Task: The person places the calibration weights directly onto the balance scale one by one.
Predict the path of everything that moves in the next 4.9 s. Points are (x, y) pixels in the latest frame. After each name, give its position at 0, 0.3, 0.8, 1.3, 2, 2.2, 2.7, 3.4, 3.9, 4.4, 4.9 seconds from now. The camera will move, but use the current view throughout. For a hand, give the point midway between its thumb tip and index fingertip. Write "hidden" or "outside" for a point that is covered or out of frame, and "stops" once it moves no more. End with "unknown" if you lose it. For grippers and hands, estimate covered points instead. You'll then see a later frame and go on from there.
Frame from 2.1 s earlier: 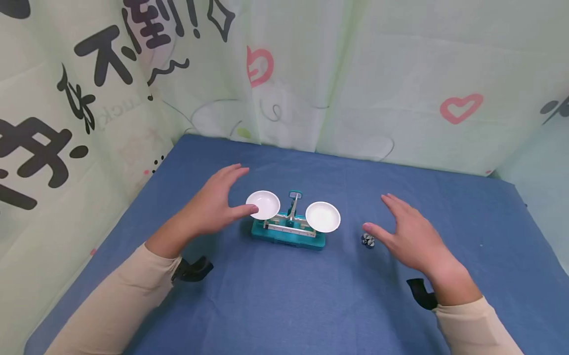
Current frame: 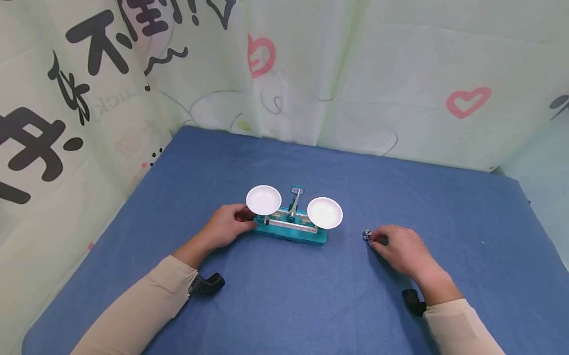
medium steel calibration weight: (371, 238) (371, 238) (372, 236) (367, 219) (328, 207) (324, 207) stops
right hand: (377, 242) (376, 242) (378, 238) (374, 219) (335, 207) (331, 207) (329, 207) (340, 203) (375, 216) (379, 230) (378, 235)

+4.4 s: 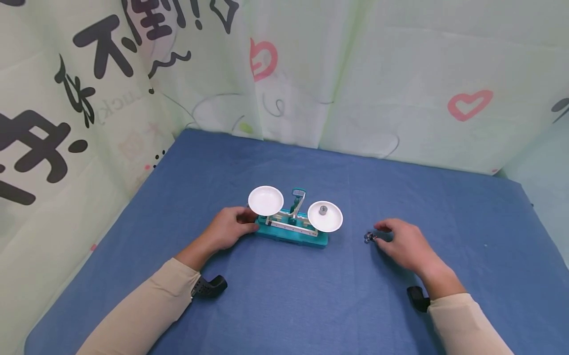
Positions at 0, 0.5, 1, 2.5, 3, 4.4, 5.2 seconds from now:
small steel calibration weight: (371, 235) (371, 236) (372, 235) (330, 211) stops
right hand: (380, 232) (380, 237) (382, 234) (340, 210) (339, 210) (379, 231) (374, 234)

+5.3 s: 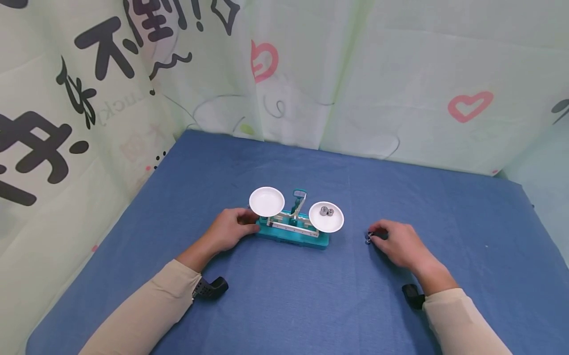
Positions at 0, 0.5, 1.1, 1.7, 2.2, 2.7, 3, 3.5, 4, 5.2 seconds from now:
small steel calibration weight: (370, 235) (371, 228) (357, 218) (336, 214) (326, 214) (320, 215) stops
right hand: (375, 234) (377, 227) (364, 219) (344, 216) (333, 217) (327, 216) (327, 218) (327, 217) (329, 210) (375, 234)

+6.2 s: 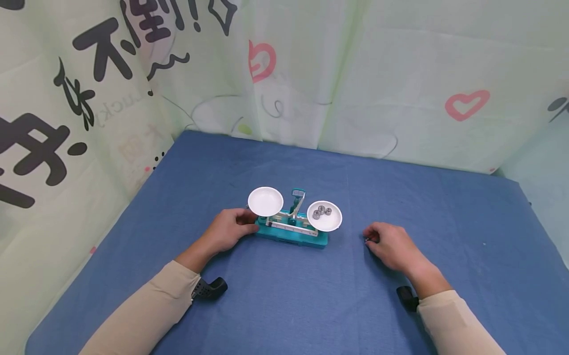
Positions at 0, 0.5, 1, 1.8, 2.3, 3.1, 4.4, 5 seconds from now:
tiny steel calibration weight: (365, 240) (364, 236) (356, 223) (327, 213) (324, 215) stops
right hand: (371, 239) (370, 235) (363, 222) (337, 215) (333, 215) (331, 215) (354, 212) (392, 221)

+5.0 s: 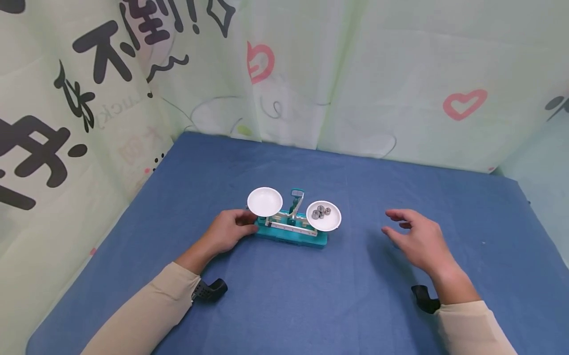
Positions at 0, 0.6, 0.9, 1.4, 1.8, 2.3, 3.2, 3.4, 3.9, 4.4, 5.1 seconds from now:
large steel calibration weight: (399, 242) (399, 242) (400, 241) (398, 242) (397, 237) (373, 212) (299, 182) (288, 184) (270, 190) (265, 196) (262, 199)
right hand: (391, 220) (403, 238) (404, 240) (405, 242) (404, 236) (380, 212) (311, 183) (299, 185) (279, 190) (274, 195) (272, 197)

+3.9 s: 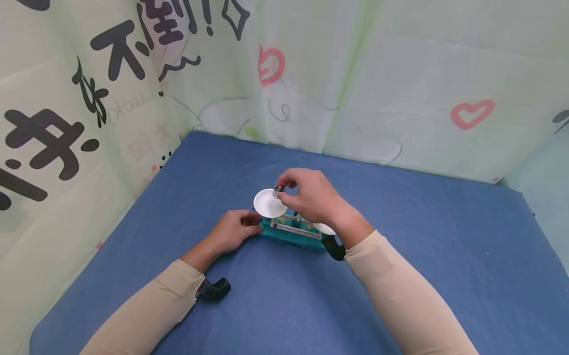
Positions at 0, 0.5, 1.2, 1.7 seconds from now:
large steel calibration weight: (278, 191) (273, 197) (270, 200) (268, 202)

